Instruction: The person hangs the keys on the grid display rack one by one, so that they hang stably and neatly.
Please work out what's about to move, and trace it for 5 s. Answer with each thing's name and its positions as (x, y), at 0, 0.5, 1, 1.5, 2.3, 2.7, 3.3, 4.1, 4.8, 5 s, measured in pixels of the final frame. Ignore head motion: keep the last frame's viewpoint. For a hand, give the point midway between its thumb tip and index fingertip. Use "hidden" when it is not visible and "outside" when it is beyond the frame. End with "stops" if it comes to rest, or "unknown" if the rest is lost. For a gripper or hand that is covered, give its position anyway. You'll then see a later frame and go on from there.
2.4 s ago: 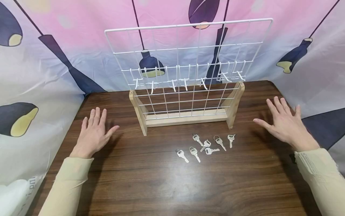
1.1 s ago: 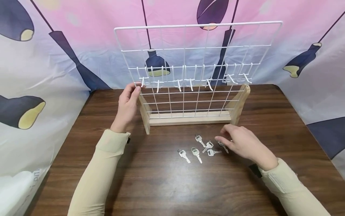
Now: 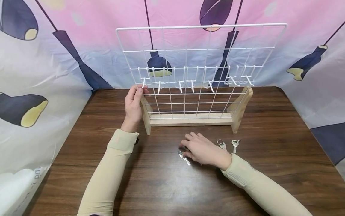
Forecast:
silver key with ring: (184, 157) (184, 158) (184, 158) (184, 158) (171, 146) (164, 129) (152, 115) (147, 102) (144, 98) (144, 98)
right hand: (178, 152) (176, 153) (177, 154) (178, 152) (166, 142) (160, 126) (149, 111) (142, 99) (140, 94) (140, 92)

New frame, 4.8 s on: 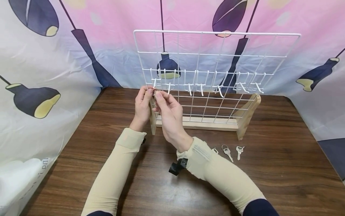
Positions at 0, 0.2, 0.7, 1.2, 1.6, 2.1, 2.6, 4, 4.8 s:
right hand: (151, 93) (151, 92) (150, 91) (151, 91) (151, 91) (153, 93) (155, 98) (194, 150) (195, 156)

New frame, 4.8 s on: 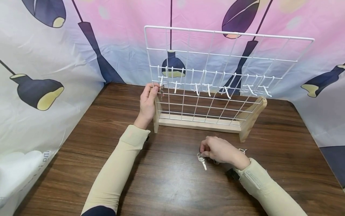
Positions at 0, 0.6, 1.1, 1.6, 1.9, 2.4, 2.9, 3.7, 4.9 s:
silver key with ring: (202, 160) (202, 161) (201, 162) (202, 163) (203, 163) (203, 163) (203, 163) (201, 162) (182, 136)
right hand: (198, 156) (196, 155) (195, 156) (195, 156) (196, 155) (196, 155) (197, 156) (195, 156) (180, 132)

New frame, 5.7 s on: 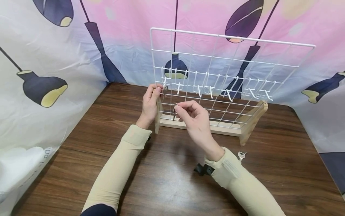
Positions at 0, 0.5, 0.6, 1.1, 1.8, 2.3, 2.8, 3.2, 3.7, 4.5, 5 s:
silver key with ring: (175, 113) (174, 107) (174, 106) (175, 104) (177, 98) stops
right hand: (172, 107) (173, 100) (173, 100) (174, 97) (177, 102) (186, 106) (196, 110) (200, 115) (194, 135) (200, 147) (203, 147)

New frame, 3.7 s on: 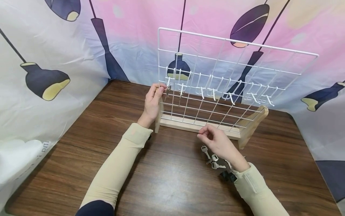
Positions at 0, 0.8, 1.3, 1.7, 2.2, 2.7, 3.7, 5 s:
silver key with ring: (205, 151) (206, 153) (205, 152) (205, 152) (204, 152) (199, 150) (191, 131) (199, 109)
right hand: (195, 136) (200, 148) (202, 149) (204, 149) (203, 148) (198, 145) (190, 130) (198, 106)

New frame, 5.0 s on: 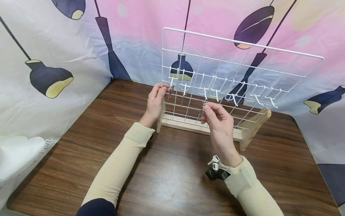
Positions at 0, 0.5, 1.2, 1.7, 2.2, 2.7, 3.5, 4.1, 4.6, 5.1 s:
silver key with ring: (202, 110) (203, 108) (203, 107) (202, 105) (202, 101) stops
right hand: (201, 106) (203, 104) (203, 103) (203, 104) (206, 108) (214, 112) (215, 127) (208, 146) (211, 152) (213, 156)

